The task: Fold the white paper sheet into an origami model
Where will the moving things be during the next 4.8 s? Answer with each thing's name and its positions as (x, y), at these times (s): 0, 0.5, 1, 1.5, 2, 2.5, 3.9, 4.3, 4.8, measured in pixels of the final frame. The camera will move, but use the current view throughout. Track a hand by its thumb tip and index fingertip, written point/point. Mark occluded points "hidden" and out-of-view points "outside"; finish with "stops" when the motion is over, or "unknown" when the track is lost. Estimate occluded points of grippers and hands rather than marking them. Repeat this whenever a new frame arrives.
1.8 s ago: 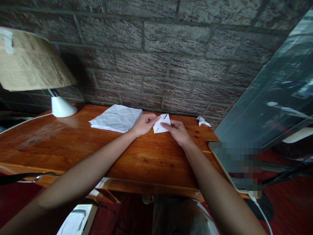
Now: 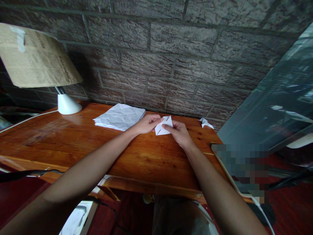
folded white origami paper: (164, 126) (164, 127) (164, 127) (167, 124) (168, 122) stops
right hand: (162, 126)/(161, 124) (161, 127)/(160, 126) (162, 126)/(161, 126) (166, 122)/(164, 122) stops

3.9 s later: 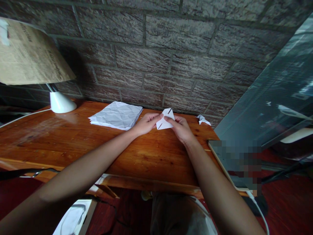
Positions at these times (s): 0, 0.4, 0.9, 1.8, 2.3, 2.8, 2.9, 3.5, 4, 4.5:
left hand: (166, 114)/(159, 124) (167, 117)/(160, 124) (165, 116)/(157, 126) (162, 113)/(157, 120) (162, 115)/(162, 111) (162, 116)/(163, 112) (163, 118)/(163, 111) (163, 113)/(162, 114) (163, 113)/(161, 111) (161, 114)/(160, 116)
right hand: (164, 117)/(162, 119) (164, 116)/(163, 119) (164, 117)/(163, 119) (160, 121)/(158, 123) (165, 116)/(169, 108) (164, 119)/(165, 114) (164, 119)/(165, 114) (161, 119)/(162, 120) (164, 117)/(165, 123) (160, 118)/(162, 121)

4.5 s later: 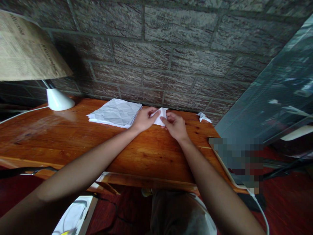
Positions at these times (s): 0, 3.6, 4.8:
left hand: (161, 111)/(160, 113) (160, 120)/(160, 119) (160, 120)/(164, 114)

